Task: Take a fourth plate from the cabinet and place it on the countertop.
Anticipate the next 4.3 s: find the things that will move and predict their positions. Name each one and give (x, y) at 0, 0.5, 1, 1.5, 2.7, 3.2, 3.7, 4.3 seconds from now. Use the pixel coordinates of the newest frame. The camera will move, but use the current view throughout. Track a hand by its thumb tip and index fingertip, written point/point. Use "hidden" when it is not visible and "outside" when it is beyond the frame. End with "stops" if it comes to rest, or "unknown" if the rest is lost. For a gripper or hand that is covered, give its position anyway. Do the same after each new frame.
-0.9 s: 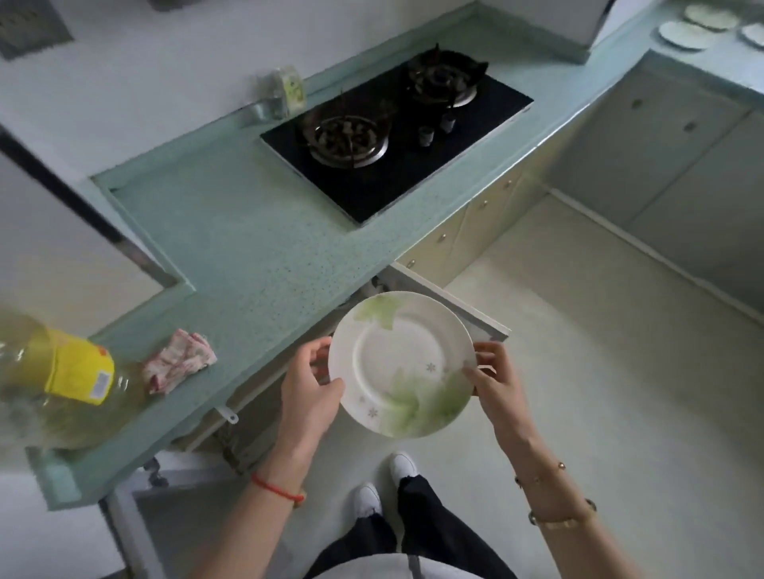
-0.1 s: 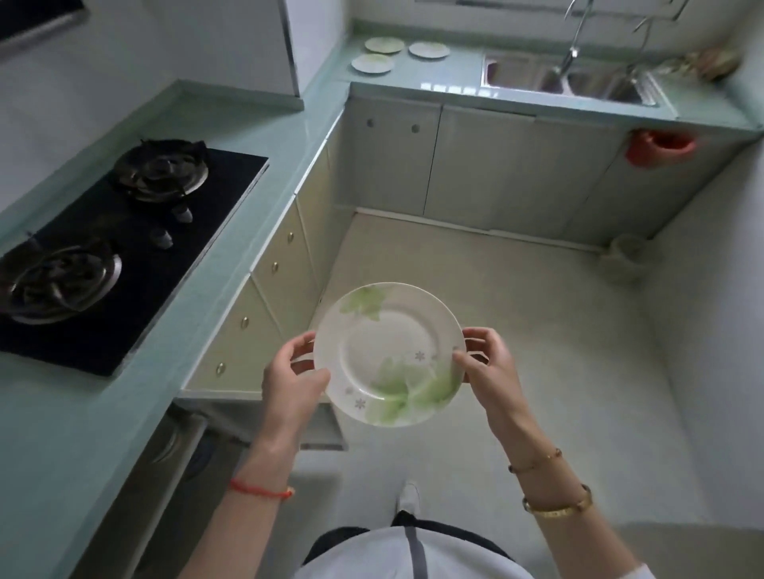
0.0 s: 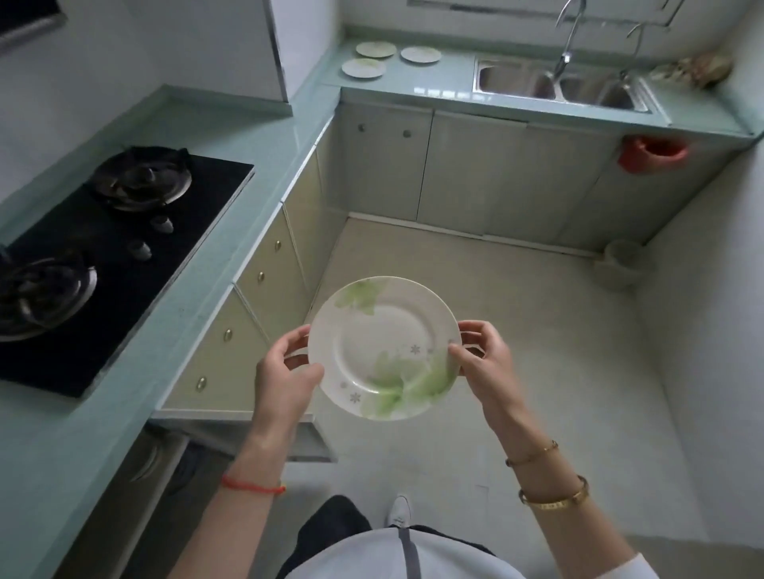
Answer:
white plate with green floral pattern: (384, 347) (423, 216) (430, 111) (433, 64) (413, 50) (412, 62) (412, 64) (412, 52)
left hand: (318, 371)/(314, 328) (371, 231)/(366, 203) (390, 124)/(388, 103) (401, 78)/(397, 61) (393, 56)/(390, 52) (393, 66)/(396, 63) (394, 67)/(396, 65) (391, 45)/(387, 43)
right hand: (452, 347)/(451, 330) (472, 225)/(472, 213) (468, 128)/(470, 118) (464, 76)/(465, 68) (434, 59)/(435, 59) (432, 69)/(434, 70) (432, 72)/(433, 73) (438, 47)/(439, 52)

